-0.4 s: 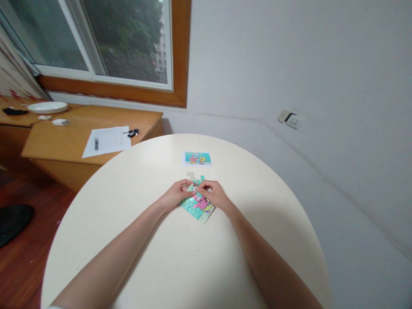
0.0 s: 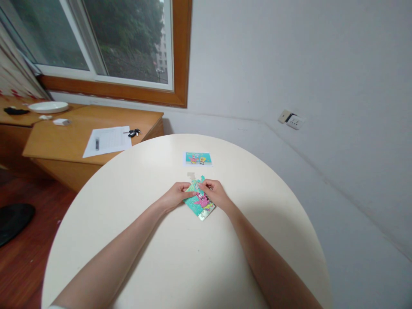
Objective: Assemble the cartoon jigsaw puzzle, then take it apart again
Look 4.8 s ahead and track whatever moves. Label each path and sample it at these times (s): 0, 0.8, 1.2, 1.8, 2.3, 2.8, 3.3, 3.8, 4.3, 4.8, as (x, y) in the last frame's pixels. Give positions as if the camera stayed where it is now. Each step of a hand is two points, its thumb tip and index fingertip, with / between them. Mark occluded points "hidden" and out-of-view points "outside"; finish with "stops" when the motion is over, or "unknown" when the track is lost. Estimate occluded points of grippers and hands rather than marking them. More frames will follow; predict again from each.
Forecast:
cartoon jigsaw puzzle: (200, 201) (198, 201) (198, 200) (197, 197) (197, 194) (197, 194) (197, 191) stops
left hand: (200, 194)/(198, 194) (200, 192)/(196, 194) (200, 191)/(196, 193) (197, 186)/(195, 188) (196, 187)/(196, 189) (197, 187)/(196, 189) (197, 186)/(195, 189) (198, 189)/(196, 182) (200, 193)/(196, 188) (201, 196)/(197, 181)
right hand: (197, 184)/(203, 192) (196, 186)/(200, 192) (196, 185)/(201, 192) (196, 186)/(202, 194) (198, 184)/(204, 193) (198, 184)/(203, 191) (200, 181)/(205, 190) (202, 178)/(204, 185) (198, 182)/(198, 185) (196, 183)/(195, 184)

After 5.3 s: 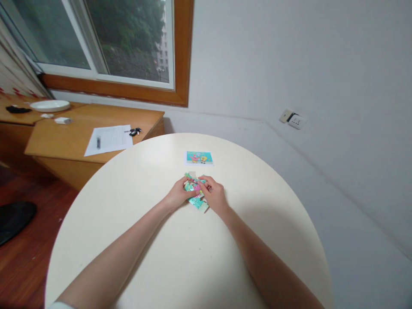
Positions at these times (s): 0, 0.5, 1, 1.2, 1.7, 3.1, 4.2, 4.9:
left hand: (203, 192)/(196, 183) (203, 194)/(197, 187) (200, 186)/(194, 187) (198, 182)/(196, 184) (196, 184)/(192, 175) (200, 187)/(198, 189) (199, 187)/(199, 189) (203, 193)/(199, 188)
right hand: (199, 183)/(196, 181) (201, 182)/(199, 182) (207, 180)/(202, 179) (204, 182)/(198, 183) (198, 184)/(197, 190) (199, 183)/(202, 192) stops

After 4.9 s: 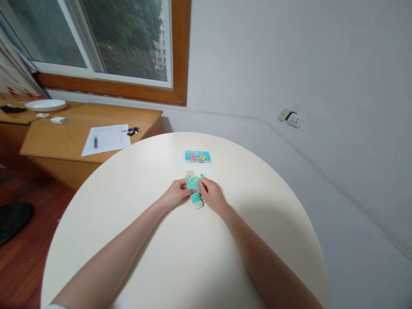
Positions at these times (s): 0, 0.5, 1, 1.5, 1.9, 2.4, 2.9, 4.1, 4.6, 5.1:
left hand: (201, 192)/(197, 187) (193, 179)/(194, 186) (195, 182)/(193, 192) (195, 182)/(192, 188) (194, 181)/(190, 188) (193, 179)/(188, 187) (197, 184)/(194, 189) (197, 187)/(196, 190) stops
right hand: (199, 182)/(200, 190) (202, 178)/(205, 187) (195, 184)/(196, 191) (197, 182)/(200, 189) (200, 178)/(204, 187) (188, 195)/(195, 199) (195, 182)/(198, 189) (198, 180)/(201, 189) stops

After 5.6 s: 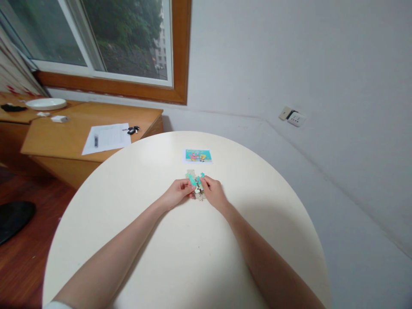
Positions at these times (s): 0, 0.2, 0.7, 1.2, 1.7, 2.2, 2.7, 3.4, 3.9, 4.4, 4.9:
left hand: (198, 187)/(192, 193) (198, 185)/(190, 192) (184, 181)/(179, 186) (183, 182)/(182, 185) (184, 185)/(187, 179) (192, 184)/(192, 183) (190, 183)/(193, 184) (185, 188)/(191, 179) (188, 183)/(191, 183) (186, 178)/(188, 181) (184, 181)/(189, 179)
right hand: (199, 179)/(204, 189) (200, 178)/(204, 189) (195, 184)/(196, 178) (194, 188)/(193, 178) (198, 185)/(195, 174) (195, 184)/(191, 182) (199, 181)/(196, 183) (195, 188)/(194, 176) (200, 181)/(195, 174) (203, 181)/(196, 175) (204, 181)/(198, 175)

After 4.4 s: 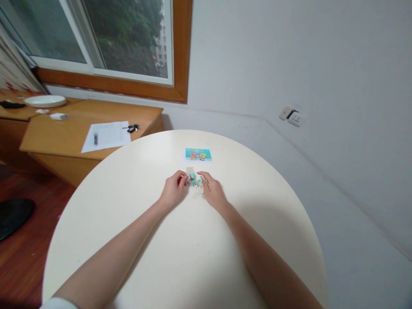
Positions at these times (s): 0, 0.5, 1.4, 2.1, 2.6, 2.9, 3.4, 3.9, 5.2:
left hand: (186, 176)/(188, 179) (184, 179)/(189, 177) (183, 182)/(188, 180) (187, 180)/(190, 181) (197, 195)/(200, 181) (193, 188)/(197, 186) (184, 176)/(186, 178) (182, 175)/(183, 175) (197, 187)/(196, 191)
right hand: (203, 179)/(196, 173) (203, 180)/(198, 173) (205, 181)/(202, 164) (205, 174)/(201, 168) (204, 174)/(200, 169) (204, 175)/(199, 172) (205, 176)/(201, 174) (208, 193)/(207, 188) (198, 189)/(201, 189)

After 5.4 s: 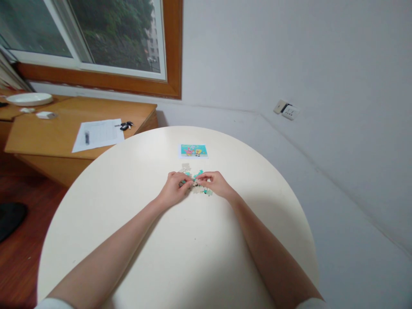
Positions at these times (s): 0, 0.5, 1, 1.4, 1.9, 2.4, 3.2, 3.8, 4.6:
left hand: (192, 181)/(191, 186) (185, 174)/(180, 184) (196, 187)/(195, 186) (192, 183)/(190, 188) (189, 189)/(193, 176) (183, 182)/(190, 177) (180, 178)/(186, 175) (181, 178)/(186, 175) (194, 188)/(195, 182)
right hand: (196, 183)/(196, 182) (197, 193)/(200, 189) (195, 188)/(196, 184) (197, 185)/(197, 182) (193, 193)/(190, 174) (196, 182)/(191, 177) (199, 196)/(196, 182) (199, 193)/(197, 183) (199, 176)/(197, 171)

